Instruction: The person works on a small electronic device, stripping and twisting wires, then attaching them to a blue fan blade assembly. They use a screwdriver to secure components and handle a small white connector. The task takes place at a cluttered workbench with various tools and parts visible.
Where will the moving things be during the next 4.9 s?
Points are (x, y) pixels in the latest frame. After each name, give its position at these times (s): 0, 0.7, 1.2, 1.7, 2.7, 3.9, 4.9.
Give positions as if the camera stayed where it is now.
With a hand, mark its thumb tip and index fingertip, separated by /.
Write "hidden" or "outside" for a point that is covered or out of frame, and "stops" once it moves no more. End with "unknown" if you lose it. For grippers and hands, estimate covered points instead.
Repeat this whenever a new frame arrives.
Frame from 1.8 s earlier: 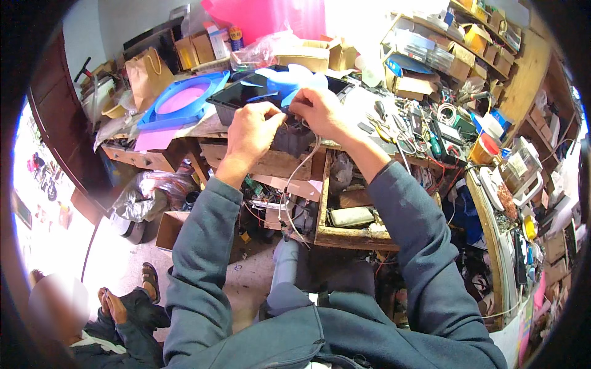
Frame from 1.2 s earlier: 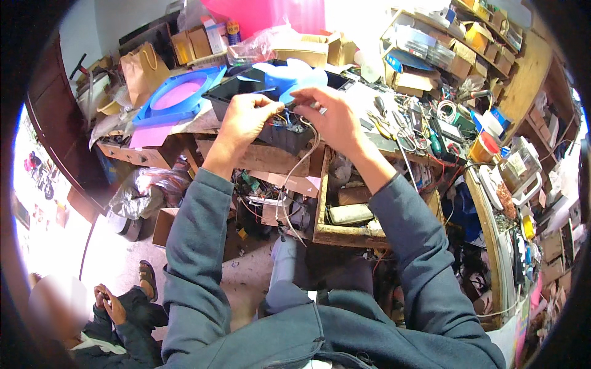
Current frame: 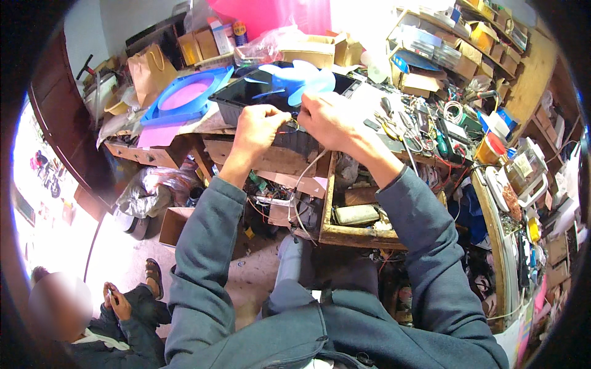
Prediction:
left hand: (287, 114)/(285, 121) (294, 117)/(296, 119) (290, 115)/(293, 107) (288, 116)/(287, 109) (292, 123)/(293, 128) (288, 113)/(285, 113) (282, 118)/(281, 113)
right hand: (301, 112)/(311, 111) (297, 129)/(306, 121) (294, 110)/(286, 102) (297, 110)/(292, 96) (298, 146)/(291, 138) (297, 101)/(297, 102) (296, 122)/(291, 110)

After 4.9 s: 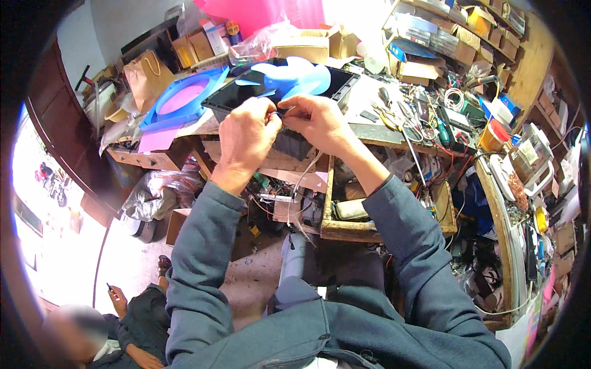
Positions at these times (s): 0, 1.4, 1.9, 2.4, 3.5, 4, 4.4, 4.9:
small black capacitor with red and blue wires: hidden (265, 137) (271, 130) (275, 129) hidden (286, 141) (290, 145) (290, 146)
left hand: (274, 116)/(272, 111) (269, 119)/(275, 128) (271, 123)/(272, 128) (270, 121)/(271, 131) (276, 135)/(277, 135) stops
right hand: (288, 119)/(282, 107) (291, 143)/(281, 131) (297, 115)/(292, 109) (289, 132)/(292, 125) (284, 129)/(295, 129) (290, 133)/(293, 128) (291, 130)/(293, 122) (287, 130)/(292, 126)

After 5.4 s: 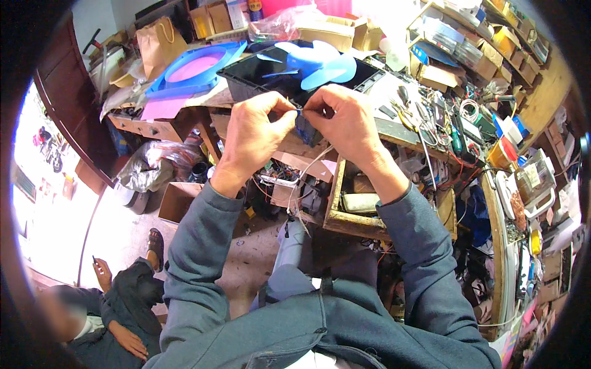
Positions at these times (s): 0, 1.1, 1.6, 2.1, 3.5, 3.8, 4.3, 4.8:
small black capacitor with red and blue wires: (304, 128) (270, 158) (284, 154) (285, 157) (265, 151) (259, 156) (265, 154) (271, 147)
yellow fan wire: (291, 101) (280, 110) (284, 111) (284, 110) (278, 110) stops
left hand: (292, 114)/(291, 111) (263, 148)/(265, 138) (271, 144)/(267, 139) (280, 147)/(280, 136) (265, 143)/(268, 145) (264, 141)/(270, 145) (263, 141)/(266, 144) (262, 141)/(263, 143)
right hand: (308, 116)/(314, 107) (288, 133)/(286, 130) (285, 135)/(280, 144) (283, 138)/(281, 146) (274, 136)/(272, 138) (272, 126)/(268, 130) (269, 128)/(262, 130) (276, 124)/(271, 131)

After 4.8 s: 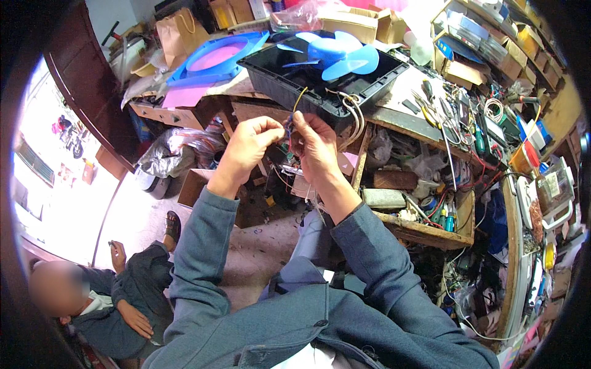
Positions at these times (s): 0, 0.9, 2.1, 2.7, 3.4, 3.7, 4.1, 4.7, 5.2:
small black capacitor with red and blue wires: (290, 137) (292, 144) (290, 134) (295, 131) (292, 141) (287, 142) (278, 149) (275, 149) (287, 132)
left hand: (281, 131)/(282, 133) (279, 131)/(281, 130) (293, 123)/(296, 125) (300, 105)/(299, 113) (307, 123)/(304, 125) (301, 126)/(300, 127) (297, 127)/(301, 124) (293, 118)/(298, 118) (293, 114)/(293, 116)
right hand: (296, 115)/(290, 121) (295, 123)/(288, 129) (302, 122)/(298, 124) (302, 126)/(299, 139) (298, 142)/(300, 143) (304, 136)/(304, 139) (315, 132)/(311, 140) (317, 133)/(319, 142) (313, 132)/(312, 143)

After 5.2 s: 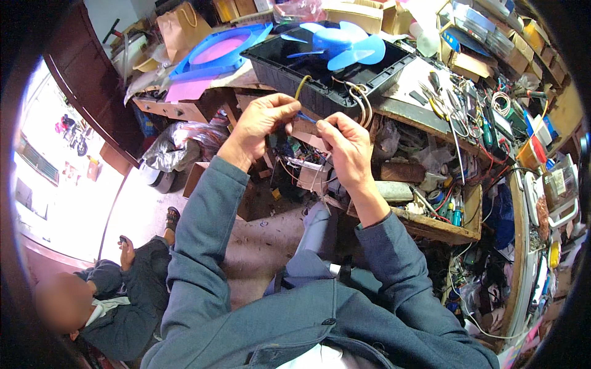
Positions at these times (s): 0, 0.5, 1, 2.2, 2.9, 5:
small black capacitor with red and blue wires: (294, 125) (297, 124) (296, 168) (354, 183) (450, 277) hidden
left hand: (299, 106)/(299, 108) (300, 96)/(298, 99) (280, 96)/(291, 108) (345, 200)/(345, 171) (346, 212)/(351, 206) (320, 205)/(312, 212)
right hand: (320, 124)/(320, 135) (311, 137)/(316, 146) (303, 155)/(308, 160) (359, 190)/(352, 169) (460, 269)/(461, 268) (406, 288)/(409, 281)

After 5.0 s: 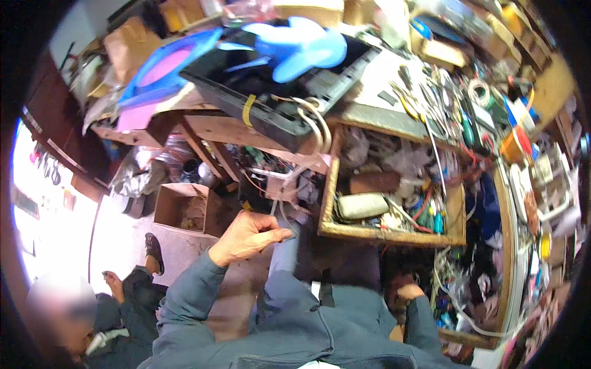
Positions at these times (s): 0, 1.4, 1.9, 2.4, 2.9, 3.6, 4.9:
yellow fan wire: (248, 110) (263, 103) (249, 97) (251, 98) (244, 102) (257, 97) hidden
red multimeter probe: hidden hidden (426, 198) (412, 201) (395, 204) (382, 198) (291, 124)
black multimeter probe: (403, 214) (395, 201) (429, 192) (401, 218) (407, 204) (393, 196) (330, 97)
left hand: (285, 232)/(278, 239) (242, 97)/(245, 90) (233, 102)/(239, 93) (234, 104)/(239, 96) (231, 106)/(234, 102) (252, 104)/(254, 94) (260, 98)/(270, 95)
right hand: (393, 287)/(394, 278) (399, 211)/(405, 202) (429, 203)/(433, 205) (403, 225)/(402, 215) (408, 219)/(411, 212) (394, 208)/(405, 198) (317, 114)/(339, 114)

